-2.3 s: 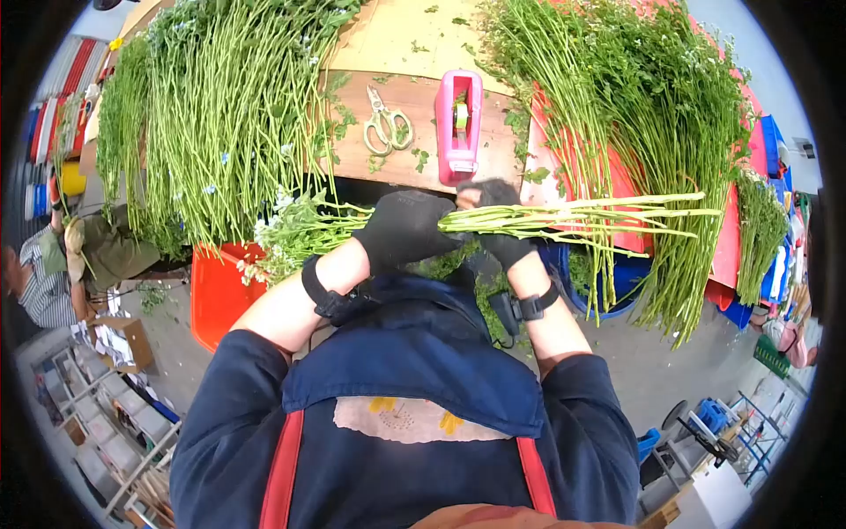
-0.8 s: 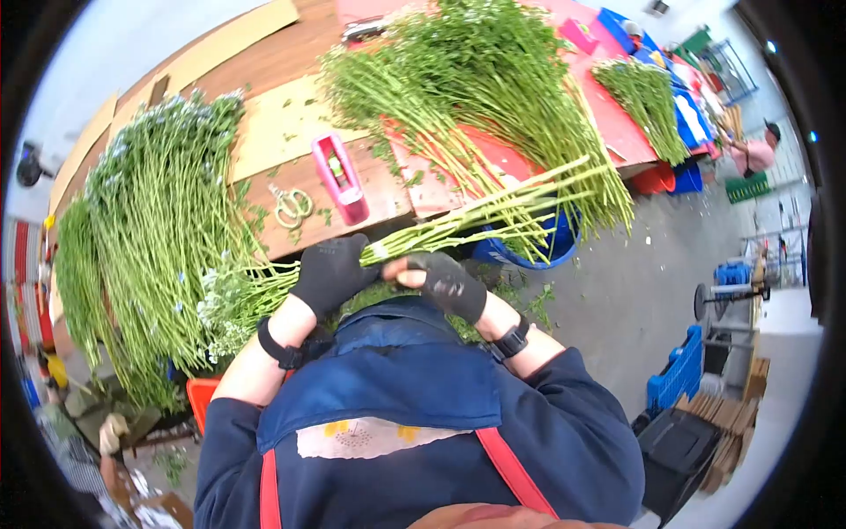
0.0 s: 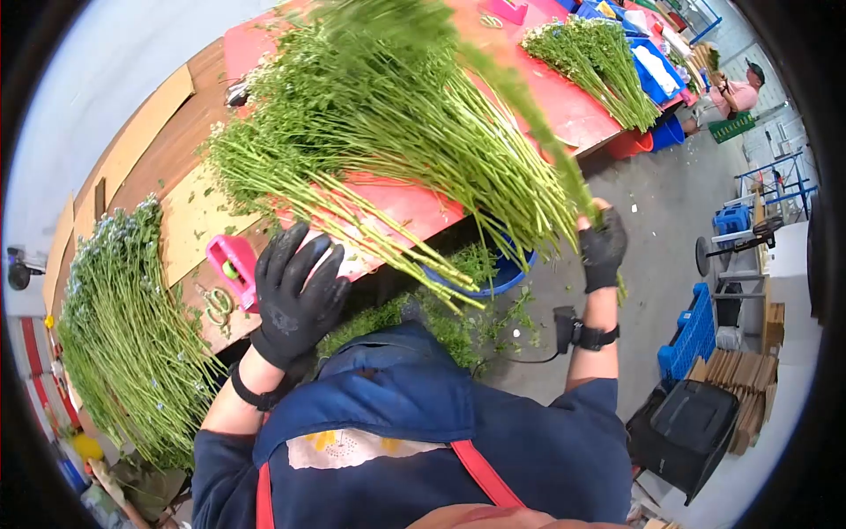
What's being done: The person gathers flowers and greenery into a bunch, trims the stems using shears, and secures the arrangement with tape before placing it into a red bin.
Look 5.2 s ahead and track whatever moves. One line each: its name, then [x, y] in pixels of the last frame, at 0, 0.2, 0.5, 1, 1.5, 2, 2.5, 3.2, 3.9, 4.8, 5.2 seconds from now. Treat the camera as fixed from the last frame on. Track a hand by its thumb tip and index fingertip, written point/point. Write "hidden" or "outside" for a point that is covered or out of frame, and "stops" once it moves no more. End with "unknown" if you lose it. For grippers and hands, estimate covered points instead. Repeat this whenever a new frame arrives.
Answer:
taped bouquet of white and blue flowers: [509, 90] [573, 77] [526, 75] [500, 73] [500, 73] [500, 73] [500, 73] hidden hidden hidden hidden
bouquet of daisies and blue flowers: hidden hidden hidden hidden hidden hidden hidden [273, 146] [202, 310] [231, 319] [232, 316]
left hand: [341, 282]/[338, 250] [347, 269]/[344, 233] [350, 270]/[345, 235] [353, 276]/[344, 241] [316, 308]/[304, 274] [290, 357]/[272, 330] [288, 380]/[276, 356] [311, 321]/[304, 285] [250, 364]/[255, 335] [250, 312]/[261, 292] [255, 303]/[271, 291]
right hand: [581, 219]/[590, 204] [610, 163]/[617, 157] [576, 145]/[587, 143] [526, 149]/[530, 142] [493, 155]/[493, 132] [484, 135]/[493, 133] [429, 154]/[461, 128] [373, 244]/[376, 212] [280, 345]/[291, 320] [330, 346]/[327, 335] [425, 125]/[438, 118]

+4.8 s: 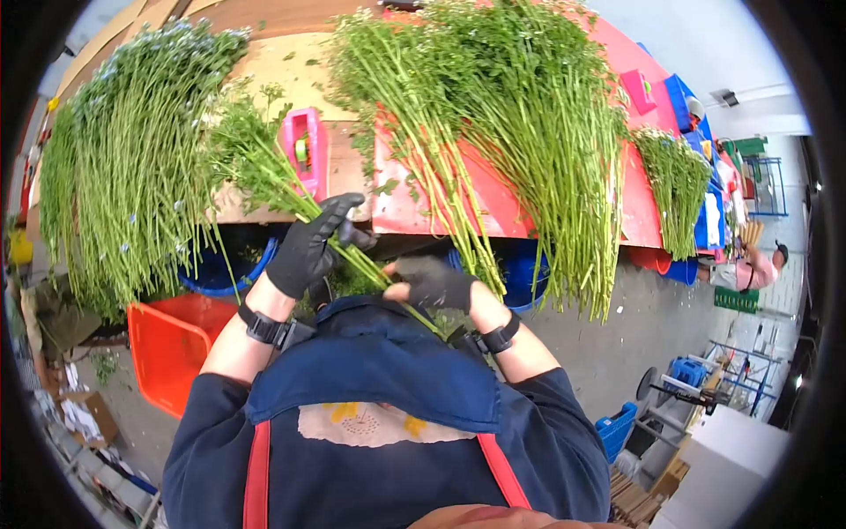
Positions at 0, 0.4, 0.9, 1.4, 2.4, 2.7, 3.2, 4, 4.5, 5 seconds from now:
bouquet of daisies and blue flowers: [301, 205] [312, 204] [297, 206] [293, 204] [290, 158] [302, 176] [341, 260] [223, 241] [235, 245] [206, 221]
left hand: [341, 212]/[359, 198] [352, 207]/[372, 204] [342, 212]/[364, 209] [344, 221]/[369, 217] [338, 235]/[350, 206] [356, 262]/[359, 229] [301, 286]/[309, 264] [219, 227]/[224, 207] [216, 216]/[229, 210] [262, 239]/[267, 222]
right hand: [390, 289]/[390, 275] [565, 155]/[575, 157] [593, 174]/[595, 174] [566, 208]/[565, 210] [407, 286]/[404, 280] [381, 290]/[384, 281] [396, 294]/[401, 276] [370, 297]/[374, 289] [380, 298]/[384, 285] [530, 194]/[546, 188]

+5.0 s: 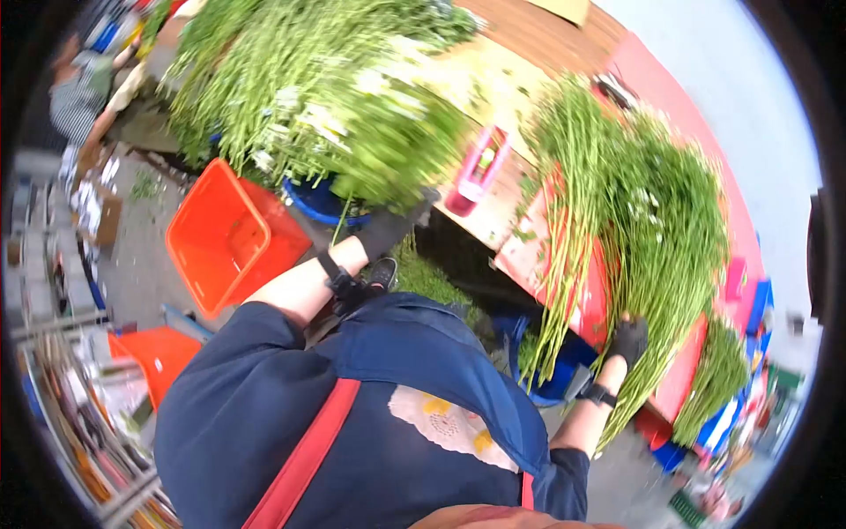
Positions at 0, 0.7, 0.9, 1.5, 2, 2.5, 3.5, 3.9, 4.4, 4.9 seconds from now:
bouquet of daisies and blue flowers: [377, 152] [369, 176] [357, 179] [355, 193] [249, 171] [191, 178] [220, 123] [244, 119] [226, 140] [211, 143]
left hand: [417, 204]/[426, 194] [411, 225]/[413, 218] [412, 220]/[418, 219] [392, 243]/[394, 226] [270, 168]/[288, 169] [216, 181]/[228, 180] [243, 127]/[261, 125] [248, 137]/[279, 134] [242, 148]/[257, 147] [229, 149]/[243, 146]
right hand: [623, 314]/[635, 317] [627, 318]/[631, 320] [616, 315]/[621, 314] [504, 285]/[507, 281] [366, 170]/[372, 171] [311, 34]/[341, 40] [320, 111]/[327, 109] [287, 170]/[290, 151] [269, 185]/[266, 156] [350, 81]/[353, 85]

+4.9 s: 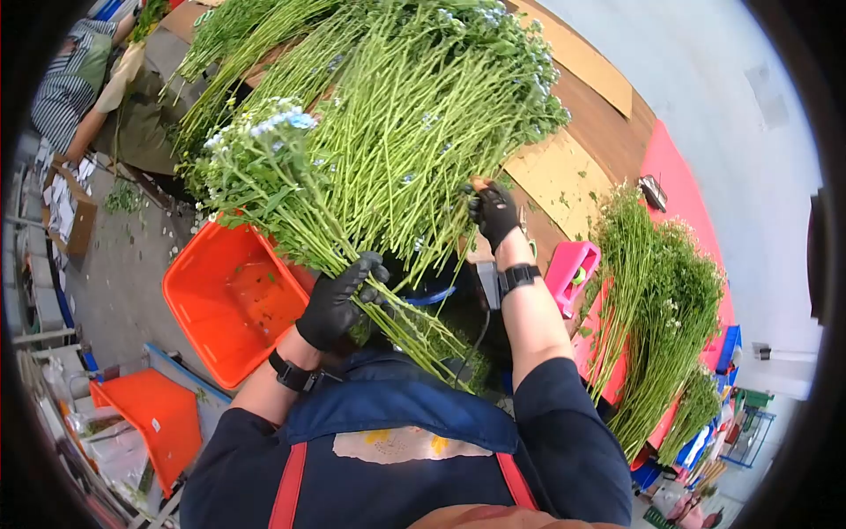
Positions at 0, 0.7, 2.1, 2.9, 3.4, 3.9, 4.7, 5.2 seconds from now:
bouquet of daisies and blue flowers: [324, 245] [402, 248] [518, 277] [551, 327] [573, 346] [557, 321] [585, 376] [590, 398]
left hand: [365, 266]/[382, 262] [428, 305]/[445, 290] [550, 339]/[541, 329] [556, 341]/[553, 325] [580, 368]/[564, 353] [567, 340]/[558, 323] [586, 374]/[552, 381] [587, 400]/[565, 404]
right hand: [478, 178]/[474, 180] [453, 325]/[453, 313] [531, 374]/[541, 360] [580, 308]/[578, 310] [574, 338]/[574, 328] [552, 324]/[552, 321] [576, 377]/[587, 357] [583, 390]/[589, 367]

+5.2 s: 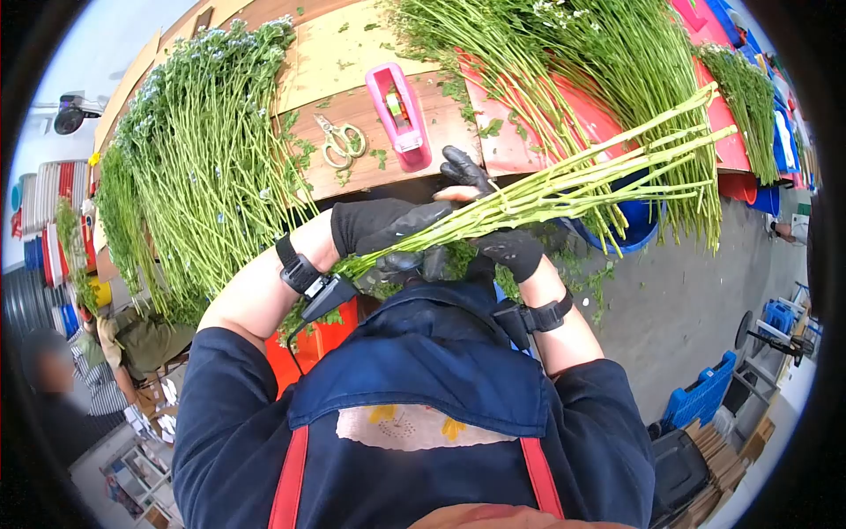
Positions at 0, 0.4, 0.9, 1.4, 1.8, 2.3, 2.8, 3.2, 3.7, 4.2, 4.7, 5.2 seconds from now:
bouquet of daisies and blue flowers: [469, 222] [476, 215] [493, 213] [488, 209] [528, 231] [567, 176] [745, 96] [707, 93] [704, 80] hidden hidden hidden
loose bunch of leafy daisy stems: hidden hidden hidden hidden hidden hidden hidden hidden hidden [716, 87] [764, 70] hidden
left hand: [437, 238]/[439, 258] [471, 249]/[464, 235] [477, 236]/[453, 234] [468, 237]/[448, 237] [502, 243]/[477, 235] [616, 212]/[628, 180] [594, 154]/[614, 120] [513, 179]/[518, 145] [505, 202]/[509, 167] [481, 226]/[484, 200] [464, 222]/[466, 201] [477, 221]/[480, 200]
right hand: [458, 219]/[447, 184] [471, 231]/[462, 220] [501, 226]/[523, 200] [636, 234]/[648, 232] [578, 239]/[582, 241] [650, 281]/[665, 258] [757, 167]/[766, 169] [700, 138]/[707, 137] [709, 138]/[719, 140] [729, 134]/[736, 146] [787, 183]/[791, 180] unknown

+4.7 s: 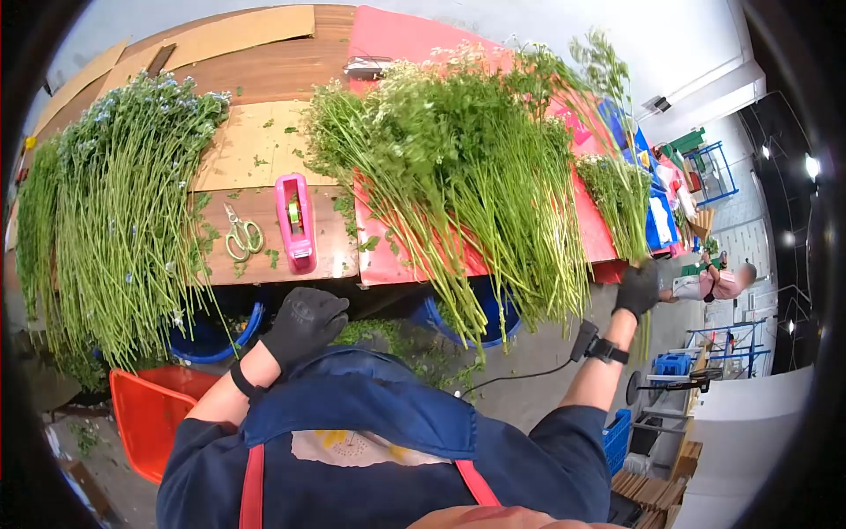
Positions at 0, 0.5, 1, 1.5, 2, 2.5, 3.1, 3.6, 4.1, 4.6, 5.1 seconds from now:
loose bunch of leafy daisy stems: [624, 179] [663, 195] [755, 256] [403, 216] [338, 241] [327, 242] [285, 277] [209, 314] [140, 343] [114, 342] [118, 354]
cream-handled scissors: [242, 233] [242, 233] [242, 233] [242, 233] [242, 233] [242, 233] [242, 233] [242, 233] [242, 233] [241, 233] [188, 253]
left hand: [343, 321]/[345, 305] [353, 322]/[356, 305] [418, 283]/[431, 253] [423, 300]/[443, 273] [368, 287]/[378, 274] [363, 296]/[378, 290] [333, 352]/[340, 342] [238, 322]/[245, 312] [182, 345]/[185, 339] [164, 355]/[166, 350] [152, 362]/[157, 362]
right hand: [636, 263]/[643, 260] [672, 286]/[680, 283] [737, 280]/[739, 268] [461, 342]/[452, 332] [435, 349]/[430, 339] [419, 347]/[411, 332] [400, 349]/[396, 341] [318, 358]/[315, 349] [229, 255]/[236, 233] [235, 248]/[251, 231] [193, 274]/[187, 249]

